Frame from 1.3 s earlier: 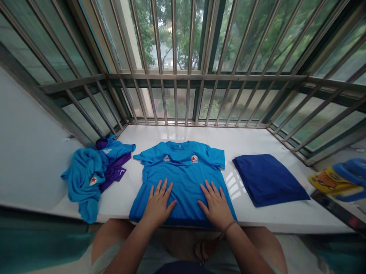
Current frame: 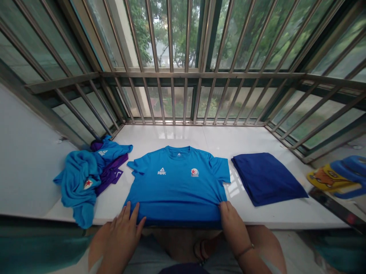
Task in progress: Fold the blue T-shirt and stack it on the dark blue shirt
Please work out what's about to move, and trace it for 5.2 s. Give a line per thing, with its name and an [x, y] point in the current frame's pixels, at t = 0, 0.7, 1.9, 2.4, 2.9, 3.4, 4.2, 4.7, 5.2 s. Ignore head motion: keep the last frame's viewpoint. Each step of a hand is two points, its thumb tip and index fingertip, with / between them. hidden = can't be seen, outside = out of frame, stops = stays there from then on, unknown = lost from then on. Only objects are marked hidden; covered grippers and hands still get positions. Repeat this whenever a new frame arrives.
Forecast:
blue T-shirt with white logos: [178, 188] [178, 188] [179, 189] [179, 189] [180, 189] [183, 190] [175, 189] [169, 188] [169, 188]
left hand: [139, 218]/[136, 205] [138, 166]/[134, 163] [133, 174]/[130, 178] [149, 169]/[149, 165] [161, 156]/[154, 151] [191, 154]/[188, 149] [206, 161]/[207, 157] stops
right hand: [224, 211]/[218, 212] [204, 199]/[202, 190] [206, 199]/[203, 192] [206, 198]/[203, 191] [206, 199]/[203, 191] [219, 183]/[218, 187] [230, 174]/[235, 176] [209, 195]/[204, 192] [223, 192]/[222, 189]

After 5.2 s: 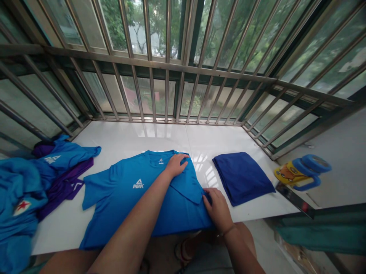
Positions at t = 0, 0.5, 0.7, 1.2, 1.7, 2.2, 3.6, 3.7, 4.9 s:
blue T-shirt with white logos: [146, 196] [146, 197] [147, 196] [147, 195] [150, 197] [154, 200] [158, 198] [158, 198] [157, 195]
left hand: [186, 162]/[189, 158] [190, 166]/[191, 158] [189, 164]/[189, 155] [191, 168]/[195, 162] [174, 167]/[178, 158] [91, 195]/[89, 199] [95, 206]/[106, 200] [92, 208]/[104, 202] [128, 158]/[121, 158]
right hand: [204, 195]/[203, 191] [209, 198]/[203, 189] [207, 199]/[200, 192] [206, 198]/[201, 193] [206, 197]/[201, 193] [204, 196]/[201, 193] [122, 160]/[121, 160] [123, 160]/[122, 159] [187, 156]/[189, 156]

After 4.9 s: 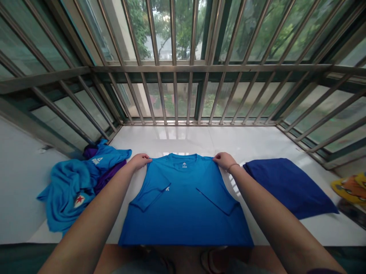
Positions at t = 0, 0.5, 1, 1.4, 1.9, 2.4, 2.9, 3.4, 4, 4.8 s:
blue T-shirt with white logos: [185, 199] [186, 186] [186, 204] [188, 207] [187, 205] [186, 205] [186, 199] [186, 185] [185, 191] [189, 199]
left hand: [155, 160]/[149, 161] [155, 134]/[148, 135] [138, 208]/[140, 206] [162, 216]/[164, 210] [162, 224]/[165, 226] [157, 173]/[158, 167] [157, 162]/[153, 161] [147, 169]/[147, 168] [141, 217]/[143, 212] [131, 218]/[132, 214]
right hand: [213, 160]/[215, 161] [222, 133]/[222, 134] [234, 213]/[231, 214] [223, 218]/[220, 215] [210, 225]/[210, 226] [224, 176]/[221, 175] [219, 160]/[219, 159] [233, 173]/[230, 170] [231, 219]/[226, 214] [250, 221]/[243, 214]

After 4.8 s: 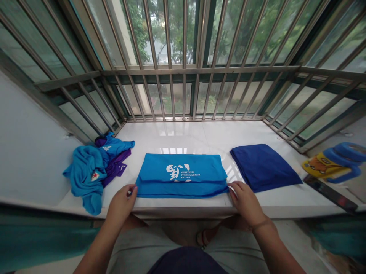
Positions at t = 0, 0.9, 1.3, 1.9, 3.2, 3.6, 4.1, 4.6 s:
blue T-shirt with white logos: [182, 175] [182, 176] [181, 177] [183, 181] [184, 184] [184, 177] [185, 177] [195, 177]
left hand: [136, 188]/[137, 188] [141, 180]/[141, 176] [141, 189]/[142, 186] [143, 189]/[145, 183] [138, 206]/[142, 205] [143, 183]/[143, 184] [147, 193]/[149, 189] [152, 194]/[155, 189]
right hand: [230, 189]/[226, 186] [226, 186]/[220, 181] [229, 183]/[224, 179] [222, 189]/[219, 184] [232, 204]/[229, 204] [230, 181]/[231, 185] [227, 185]/[230, 187] [237, 162]/[240, 162]

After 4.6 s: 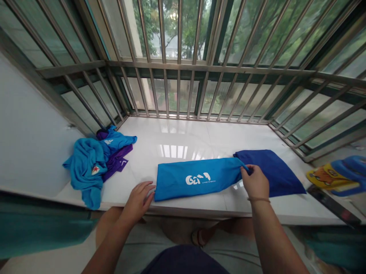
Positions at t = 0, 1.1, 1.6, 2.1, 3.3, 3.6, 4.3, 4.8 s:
blue T-shirt with white logos: [197, 178] [176, 179] [175, 179] [196, 179] [256, 173] [262, 166] stops
left hand: [153, 193]/[156, 188] [159, 187]/[161, 186] [161, 192]/[163, 184] [169, 200]/[167, 184] [167, 197]/[167, 185] stops
right hand: [242, 166]/[244, 167] [153, 206]/[152, 200] [191, 181]/[196, 172] [214, 170]/[213, 171] [263, 159]/[268, 160] [278, 149]/[281, 151] [229, 189]/[227, 181] [255, 185]/[263, 182]

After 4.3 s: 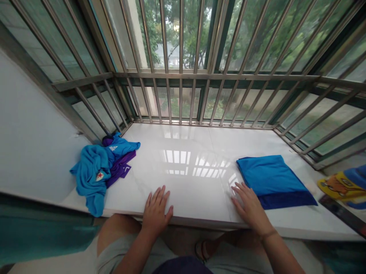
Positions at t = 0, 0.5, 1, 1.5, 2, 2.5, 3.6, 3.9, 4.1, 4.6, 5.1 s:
blue T-shirt with white logos: [269, 174] [269, 174] [270, 177] [272, 177] [272, 181] stops
turquoise shirt with red star badge: [92, 175] [92, 175] [92, 175] [92, 175] [92, 175] [92, 175] [191, 256] [177, 223] [186, 221] [185, 198] [197, 170]
left hand: [168, 205]/[169, 192] [168, 204]/[169, 192] [169, 204]/[169, 192] [168, 204]/[169, 192] [168, 205]/[169, 192] [124, 188]/[123, 184] unknown
right hand: [232, 198]/[230, 188] [259, 193]/[268, 191] [260, 185]/[268, 192] [269, 182]/[268, 180] [250, 202]/[254, 202] [231, 207]/[230, 203] [208, 242]/[198, 234] [217, 218]/[215, 227] [222, 217]/[213, 212] [236, 164]/[240, 155] [202, 211]/[195, 200]

